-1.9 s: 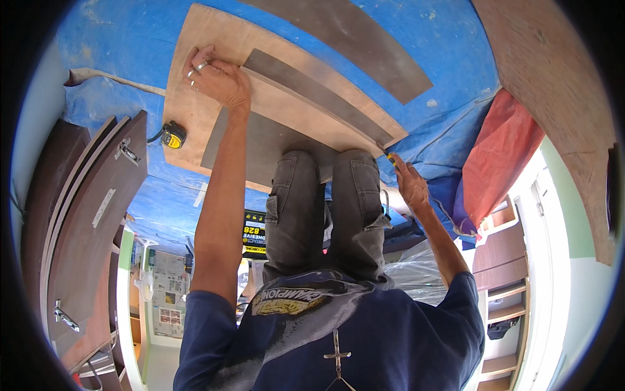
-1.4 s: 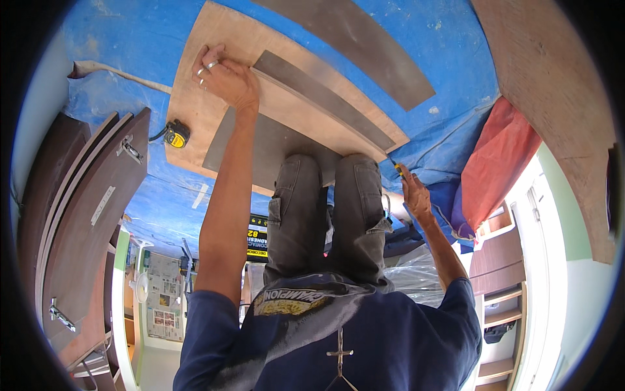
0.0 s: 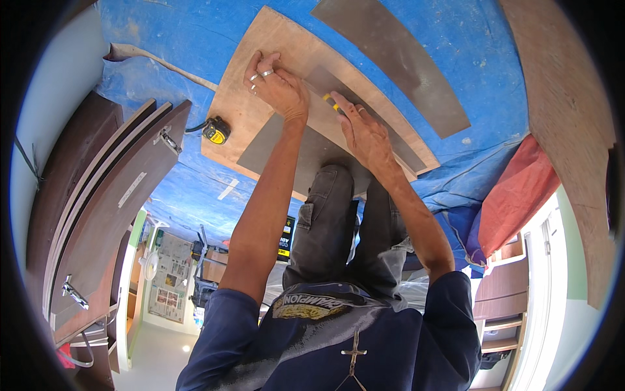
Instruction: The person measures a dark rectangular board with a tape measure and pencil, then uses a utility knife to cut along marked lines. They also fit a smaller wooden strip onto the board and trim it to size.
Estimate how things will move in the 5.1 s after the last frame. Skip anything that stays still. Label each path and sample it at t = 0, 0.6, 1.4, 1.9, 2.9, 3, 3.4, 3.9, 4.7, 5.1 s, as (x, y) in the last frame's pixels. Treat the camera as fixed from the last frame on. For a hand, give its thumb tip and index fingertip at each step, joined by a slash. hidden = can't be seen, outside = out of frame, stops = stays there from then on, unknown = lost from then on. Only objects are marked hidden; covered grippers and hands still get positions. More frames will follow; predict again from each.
yellow and black utility knife: (333, 104) (332, 103) (333, 102) (331, 103) (341, 110) (341, 111) (350, 119) (367, 134) (387, 151) (394, 158)
right hand: (342, 122)/(337, 96) (340, 120)/(335, 94) (342, 117)/(335, 93) (339, 119)/(333, 92) (347, 128)/(344, 101) (349, 129)/(345, 102) (358, 138)/(355, 110) (373, 151)/(372, 124) (392, 167)/(392, 144) (398, 173)/(399, 151)

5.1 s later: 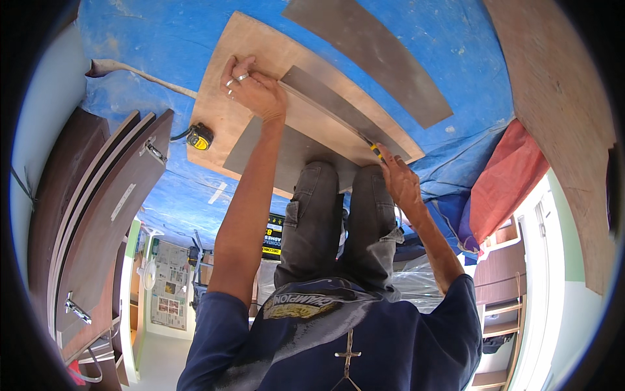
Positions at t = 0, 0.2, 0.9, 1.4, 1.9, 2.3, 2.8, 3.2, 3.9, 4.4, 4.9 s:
yellow and black utility knife: (377, 151) (384, 157) (396, 167) (409, 178) (414, 178) (424, 175) (427, 175) (441, 164) (421, 132) (342, 108) (322, 101)
left hand: (250, 72)/(253, 59) (250, 72)/(254, 60) (249, 71)/(252, 59) (249, 69)/(253, 59) (270, 71)/(263, 60) (279, 59)/(269, 48) (280, 58)/(275, 51) (280, 59)/(276, 51) (285, 63)/(277, 50) (263, 70)/(263, 55) (260, 73)/(260, 57)
right hand: (382, 166)/(382, 144) (388, 171)/(387, 149) (401, 182)/(401, 162) (410, 189)/(411, 171) (417, 192)/(416, 175) (422, 181)/(423, 165) (427, 185)/(427, 171) (440, 179)/(445, 161) (419, 143)/(421, 128) (349, 121)/(346, 99) (329, 113)/(325, 92)

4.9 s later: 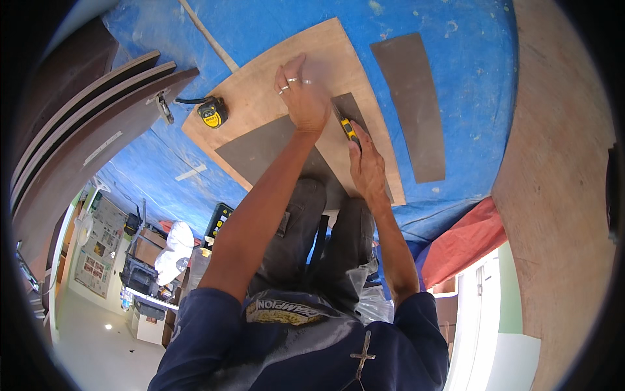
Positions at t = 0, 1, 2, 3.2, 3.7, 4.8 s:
yellow and black utility knife: (350, 131) (346, 129) (352, 142) (366, 174) (371, 186) (384, 193)
left hand: (308, 79)/(319, 66) (304, 81)/(318, 67) (306, 79)/(318, 66) (305, 79)/(319, 65) (313, 72)/(319, 67) (327, 76)/(329, 65)
right hand: (352, 143)/(355, 123) (347, 145)/(352, 123) (351, 156)/(359, 134) (367, 186)/(373, 168) (370, 198)/(378, 180) (382, 202)/(387, 189)

